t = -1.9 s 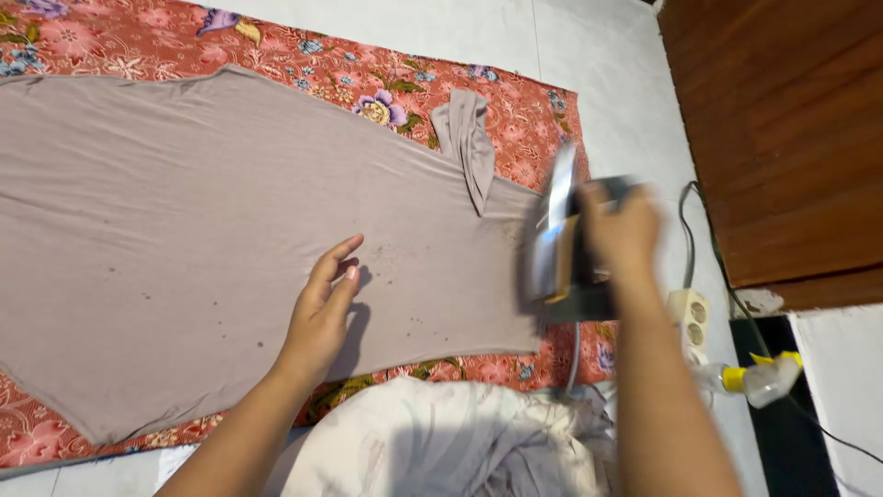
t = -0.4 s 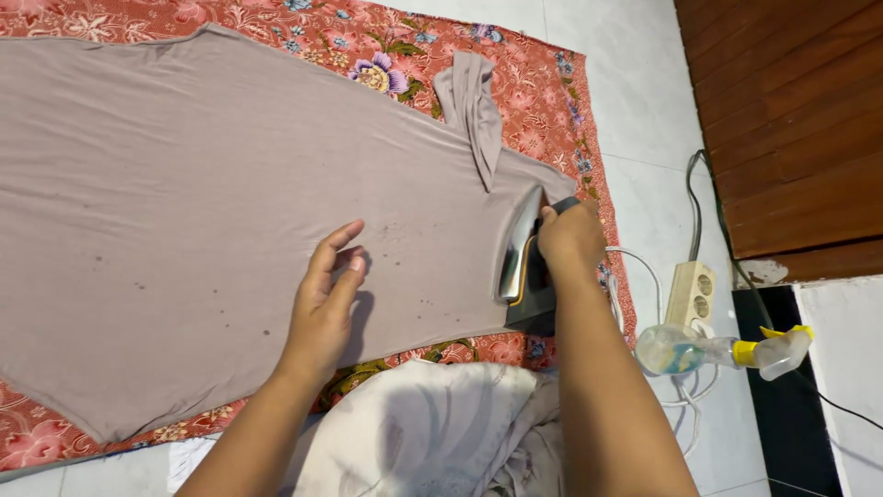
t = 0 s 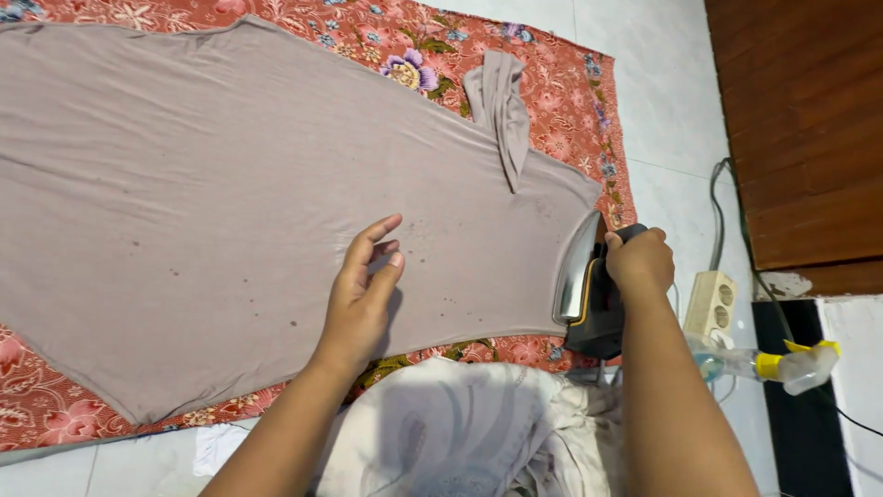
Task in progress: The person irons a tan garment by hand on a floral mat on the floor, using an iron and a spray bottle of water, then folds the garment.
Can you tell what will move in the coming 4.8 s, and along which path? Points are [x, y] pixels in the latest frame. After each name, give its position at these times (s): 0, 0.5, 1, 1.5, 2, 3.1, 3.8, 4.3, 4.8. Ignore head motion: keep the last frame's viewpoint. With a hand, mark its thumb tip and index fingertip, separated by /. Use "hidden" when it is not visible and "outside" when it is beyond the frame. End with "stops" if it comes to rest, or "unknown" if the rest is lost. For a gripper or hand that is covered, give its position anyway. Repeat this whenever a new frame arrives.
black and silver clothes iron: [593, 287] [638, 245] [621, 217] [572, 164] [570, 197] [593, 249] [556, 229] [550, 224] [553, 211]
left hand: [399, 260]/[397, 222] [399, 263]/[398, 225] [392, 266]/[389, 229] [562, 314]/[551, 299] [569, 349]/[573, 331] [377, 315]/[382, 279] [375, 323]/[379, 289] [374, 333]/[376, 294] [377, 331]/[379, 296]
right hand: [608, 237]/[650, 244] [644, 189]/[670, 200] [601, 189]/[630, 183] [556, 180]/[574, 161] [572, 226]/[582, 204] [593, 284]/[593, 267] [567, 171]/[594, 179] [557, 165]/[572, 175] [553, 148]/[577, 150]

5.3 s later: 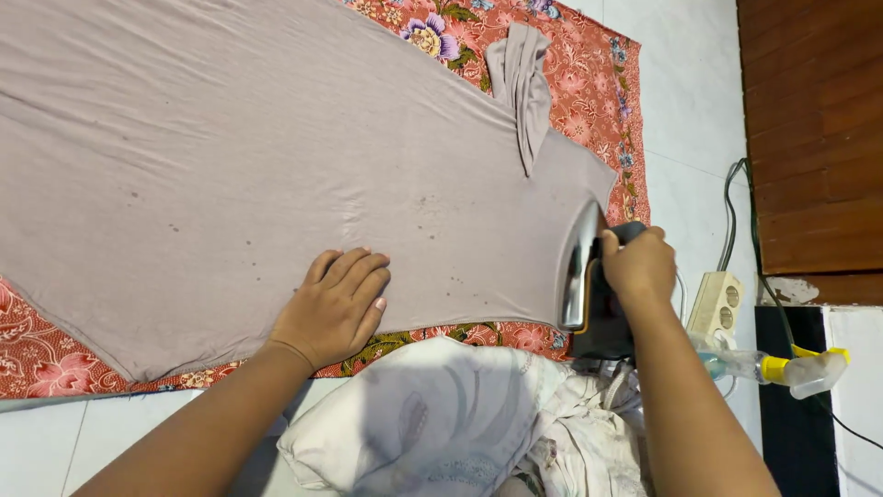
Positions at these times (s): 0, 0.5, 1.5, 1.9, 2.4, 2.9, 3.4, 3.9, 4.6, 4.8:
black and silver clothes iron: [595, 283] [608, 294] [603, 250] [499, 169] [460, 286] [429, 66] [345, 109] [356, 39] [295, 262] [263, 118]
left hand: [381, 304]/[384, 273] [381, 303]/[384, 276] [380, 305]/[382, 276] [380, 302]/[382, 272] [197, 284]/[206, 264] [33, 262]/[23, 231] [14, 254]/[5, 228] [13, 244]/[8, 219] outside outside
right hand: [603, 235]/[643, 241] [624, 251]/[663, 264] [586, 211]/[612, 206] [489, 121]/[527, 117] [439, 295]/[468, 275] [401, 27]/[437, 9] [311, 98]/[357, 75] outside [266, 274]/[315, 241] [224, 115]/[275, 89]

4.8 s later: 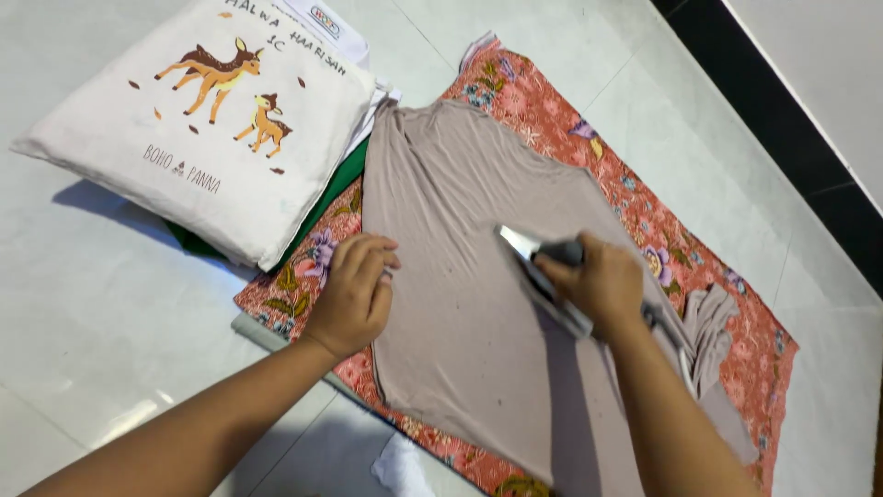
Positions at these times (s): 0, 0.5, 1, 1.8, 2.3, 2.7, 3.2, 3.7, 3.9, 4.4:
black and silver clothes iron: [559, 276] [556, 232] [529, 148] [629, 250] [581, 397] [574, 364] [491, 227] [433, 168] [429, 188] [505, 398]
tan garment: [513, 304] [513, 304] [513, 304] [513, 304] [513, 304] [519, 310] [501, 313] [497, 300] [491, 305] [572, 291]
left hand: [383, 282]/[393, 267] [377, 284]/[394, 268] [374, 279]/[394, 272] [392, 290]/[402, 282] [368, 418]/[389, 389] [353, 396]/[352, 391] [339, 409]/[336, 404] [337, 406]/[333, 404] [333, 401]/[333, 396] [375, 267]/[383, 258]
right hand: [537, 263]/[575, 263] [541, 220]/[557, 214] [514, 118]/[546, 112] [616, 214]/[629, 212] [572, 388]/[596, 384] [551, 319]/[571, 316] [472, 188]/[510, 183] [418, 138]/[447, 129] [409, 146]/[443, 137] [460, 375]/[492, 365]

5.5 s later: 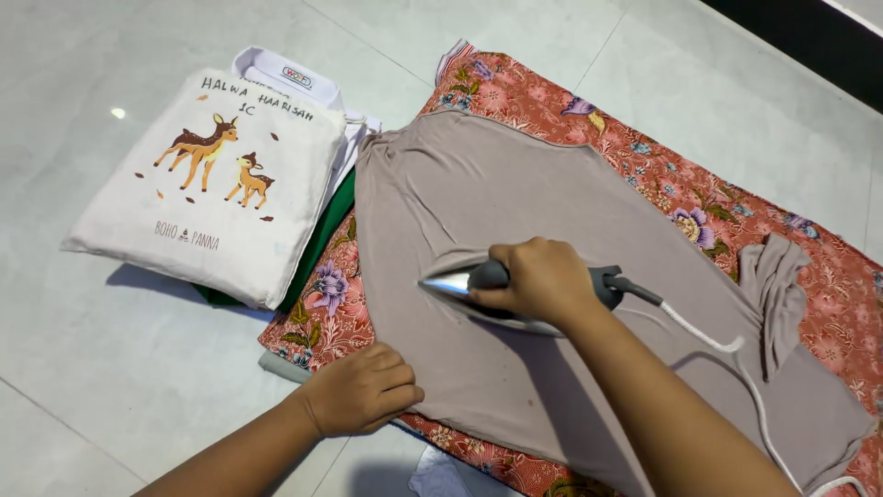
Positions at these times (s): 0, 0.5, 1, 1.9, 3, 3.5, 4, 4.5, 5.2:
black and silver clothes iron: [504, 290] [711, 453] outside outside stops
tan garment: [579, 255] [579, 255] [579, 255] [574, 306] [630, 388] [722, 435] [567, 401] [574, 408] [829, 284]
left hand: [409, 409]/[415, 395] [409, 393]/[400, 371] [660, 490]/[683, 461] [410, 378]/[424, 347] [514, 470]/[509, 412] outside [552, 411]/[553, 408] [493, 290]/[509, 288] unknown
right hand: [476, 297]/[501, 273] [687, 419]/[708, 407] outside outside/[696, 488] outside outside [646, 404]/[647, 430] [795, 449]/[785, 433] unknown

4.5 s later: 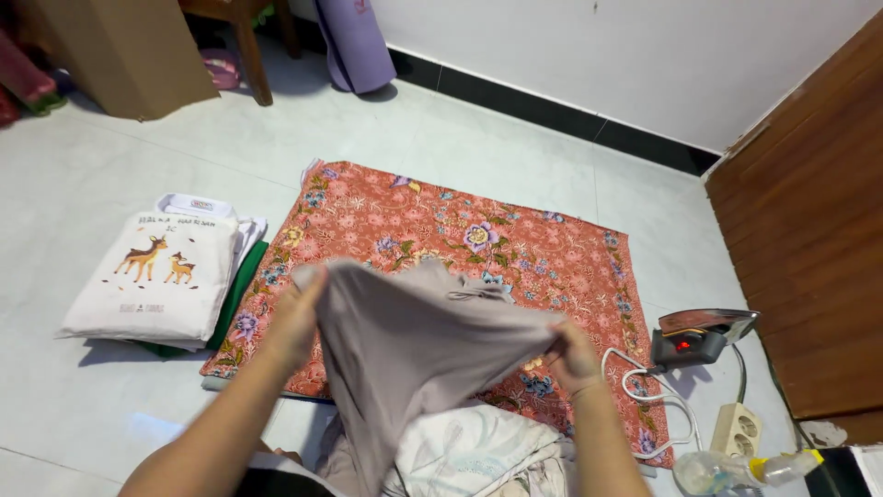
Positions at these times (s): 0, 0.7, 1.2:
tan garment: [414, 338] [442, 208] [485, 200]
left hand: [322, 268]/[340, 271] [228, 8]/[264, 47] outside/[224, 6]
right hand: [557, 324]/[552, 318] [777, 177]/[779, 160] [859, 129]/[819, 110]

